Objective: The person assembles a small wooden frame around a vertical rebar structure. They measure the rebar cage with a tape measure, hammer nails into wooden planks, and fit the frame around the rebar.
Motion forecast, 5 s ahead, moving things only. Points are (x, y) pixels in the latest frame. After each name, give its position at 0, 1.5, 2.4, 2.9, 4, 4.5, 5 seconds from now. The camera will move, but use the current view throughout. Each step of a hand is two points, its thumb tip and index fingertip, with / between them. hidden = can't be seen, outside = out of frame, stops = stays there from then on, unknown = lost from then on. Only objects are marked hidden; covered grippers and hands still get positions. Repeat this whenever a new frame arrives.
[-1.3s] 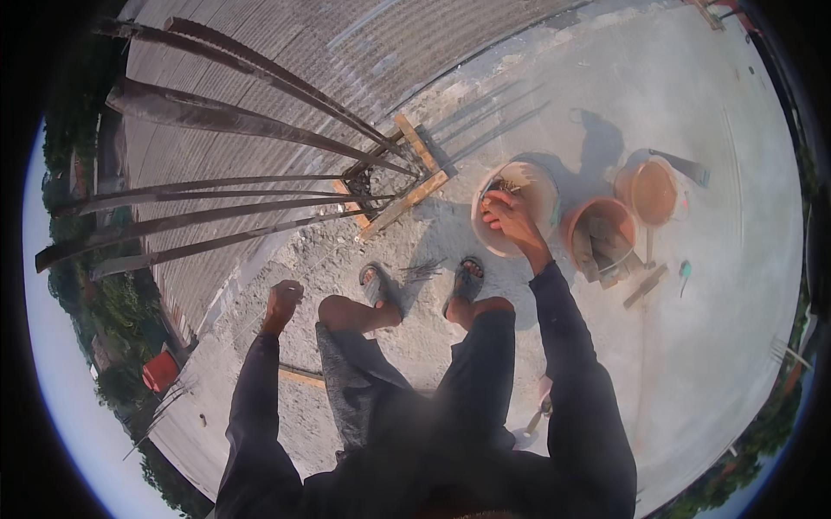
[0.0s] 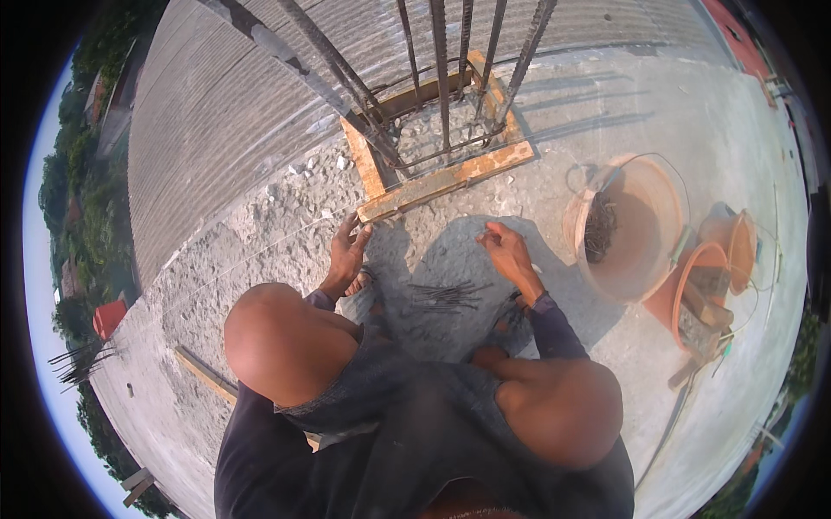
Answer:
pink and teal tape measure: (733, 349) (733, 349) (733, 349) (726, 343) (685, 399) (596, 332) (517, 293)
left hand: (368, 227)/(354, 214) (493, 345)/(491, 336) (624, 385)/(630, 374) (641, 363)/(647, 352) (632, 374)/(638, 367) (595, 314)/(594, 331) (521, 277)/(542, 270)
right hand: (483, 237)/(487, 225) (551, 421)/(555, 415) (691, 395)/(691, 394) (723, 337)/(732, 343) (700, 397)/(692, 389) (610, 314)/(611, 296) (516, 321)/(517, 243)

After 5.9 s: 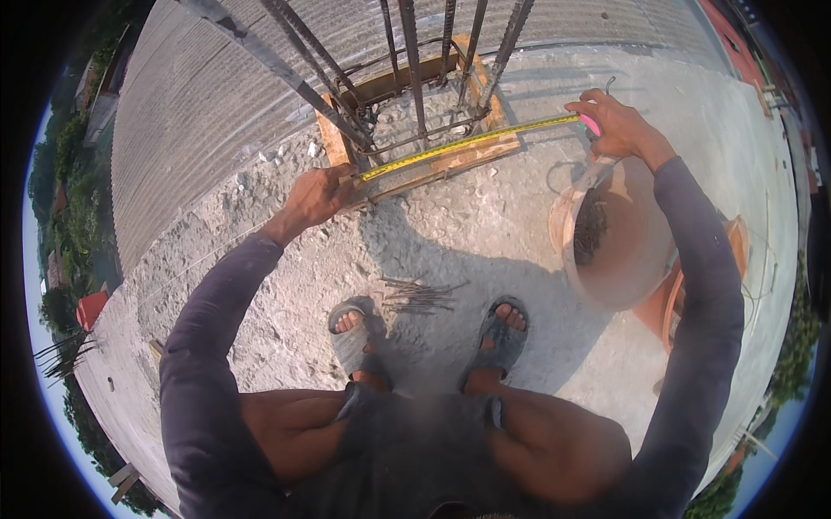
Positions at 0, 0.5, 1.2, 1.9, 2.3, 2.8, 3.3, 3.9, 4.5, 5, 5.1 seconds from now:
pink and teal tape measure: (592, 125) (566, 122) (556, 122) (495, 280) (489, 283) hidden hidden hidden hidden hidden hidden
left hand: (353, 182)/(353, 173) (349, 180)/(348, 176) (345, 181)/(348, 169) (433, 271)/(443, 256) (399, 293)/(407, 268) (261, 134)/(260, 128) (291, 126)/(287, 119) (325, 209)/(325, 215) (337, 194)/(341, 195) stops
right hand: (597, 154)/(569, 106) (565, 141)/(541, 112) (557, 147)/(533, 113) (498, 304)/(468, 225) (479, 302)/(470, 241) (492, 282)/(485, 239) (490, 282)/(501, 242) (481, 269)/(497, 237) (488, 224)/(510, 199) stops

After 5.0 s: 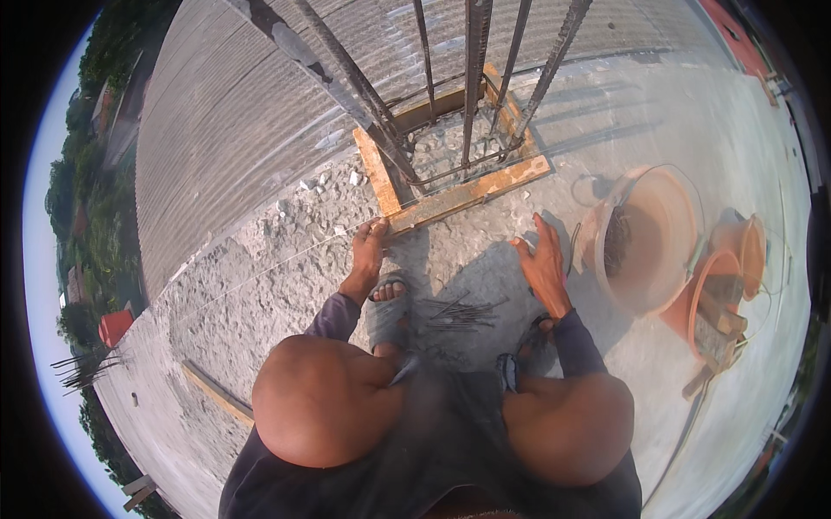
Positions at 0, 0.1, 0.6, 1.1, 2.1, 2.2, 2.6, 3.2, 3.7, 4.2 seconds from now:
left hand: (380, 221)/(382, 219) (381, 220)/(384, 219) (380, 220)/(381, 219) (377, 222)/(364, 212) (389, 225)/(363, 207) (387, 225)/(361, 209) (385, 222)/(363, 207) (384, 224)/(364, 207) (385, 222)/(353, 204) (383, 222)/(355, 207)
right hand: (519, 241)/(537, 215) (520, 241)/(538, 215) (520, 229)/(541, 213) (542, 176)/(550, 176) (538, 158)/(534, 155) (538, 158)/(533, 156) (541, 153)/(540, 153) (536, 156)/(542, 154) (537, 151)/(542, 151) (539, 149)/(543, 148)

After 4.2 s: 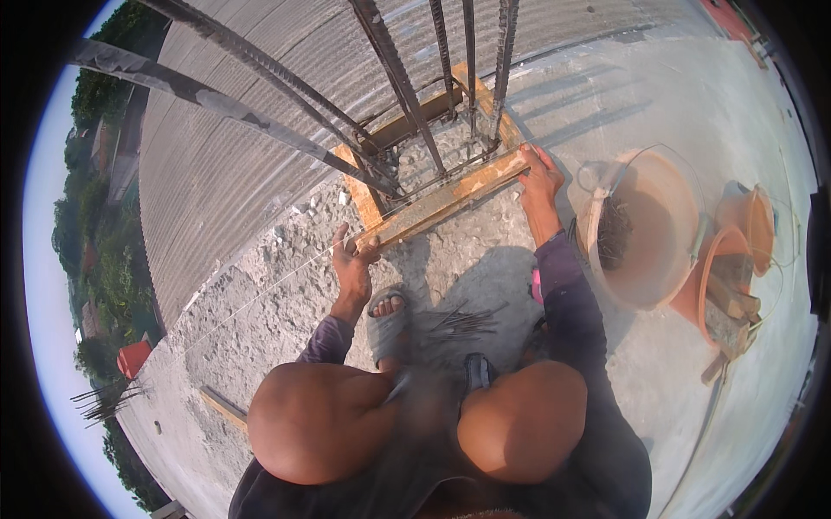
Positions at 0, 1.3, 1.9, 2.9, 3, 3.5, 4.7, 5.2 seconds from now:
U-shaped wooden frame: (445, 200) (445, 194) (450, 198) (462, 267) (465, 269) (487, 324) (572, 421) (643, 505)
left hand: (374, 239)/(347, 226) (366, 237)/(345, 226) (358, 244)/(344, 231) (363, 304)/(358, 291) (365, 306)/(359, 293) (390, 330)/(392, 325) (443, 355)/(440, 354) (573, 461)/(603, 418)
right hand: (523, 146)/(529, 144) (528, 140)/(534, 139) (538, 138)/(544, 142) (562, 224)/(568, 220) (564, 228)/(571, 224) (574, 303)/(590, 289) (604, 407)/(648, 395) (662, 492)/(692, 501)

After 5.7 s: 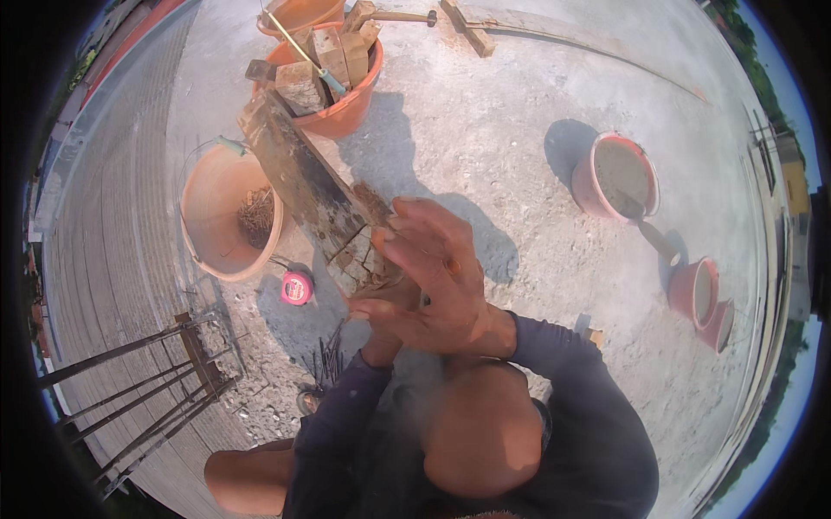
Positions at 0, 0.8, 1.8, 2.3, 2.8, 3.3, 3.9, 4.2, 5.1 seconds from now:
U-shaped wooden frame: (344, 240) (330, 246) (329, 252) (332, 250) (331, 246) (329, 232) (329, 243) (327, 240) (336, 273)
wooden-handled hammer: (405, 17) (405, 17) (405, 17) (391, 18) (390, 21) (414, 36) hidden hidden (430, 44)
left hand: (425, 265)/(366, 232) (338, 264)/(285, 252) (354, 275)/(313, 264) (353, 270)/(315, 257) (347, 270)/(310, 254) (365, 260)/(299, 238) (379, 272)/(323, 244) (384, 270)/(325, 236) (277, 268)/(303, 256)
right hand: (373, 271)/(394, 214) (414, 43)/(429, 39) (407, 33)/(414, 19) (413, 32)/(422, 13) (410, 37)/(411, 22) (423, 51)/(413, 44) (422, 62)/(417, 54) (426, 65)/(419, 58) (430, 63)/(416, 58)

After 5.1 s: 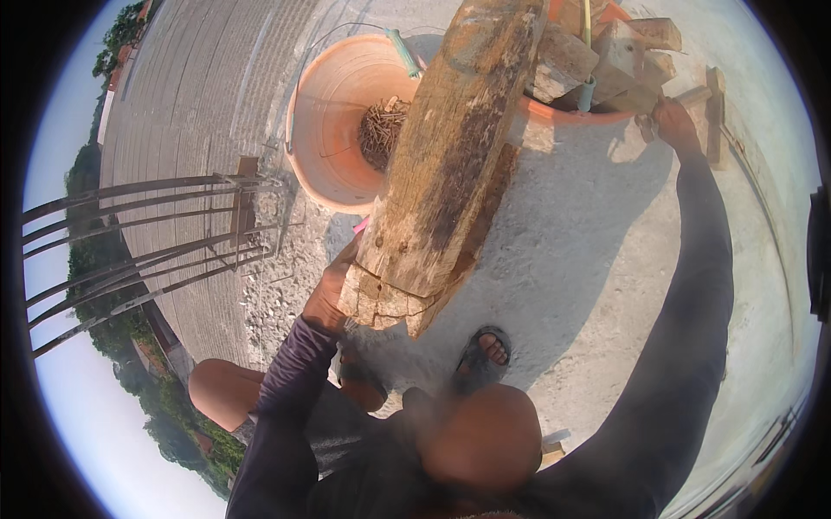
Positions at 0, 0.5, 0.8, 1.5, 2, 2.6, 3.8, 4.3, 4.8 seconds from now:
U-shaped wooden frame: (428, 272) (433, 290) (410, 288) (409, 292) (410, 306) (412, 304) (411, 290) (455, 298) (507, 313)
wooden-handled hammer: (678, 106) (667, 113) (655, 137) (563, 299) (509, 290) (508, 277) (498, 276) (572, 331) (580, 389)
left hand: (373, 226)/(408, 223) (491, 206)/(456, 173) (501, 196)/(469, 166) (499, 188)/(473, 174) (499, 186)/(475, 179) (499, 185)/(478, 180) (497, 181)/(474, 173) (482, 186)/(439, 168) (473, 217)/(443, 193)
right hand: (661, 117)/(653, 100) (645, 120)/(643, 113) (632, 141)/(633, 129) (531, 305)/(536, 282) (500, 323)/(518, 280) (500, 311)/(524, 272) (495, 303)/(516, 269) (554, 332)/(573, 316) (590, 375)/(587, 373)

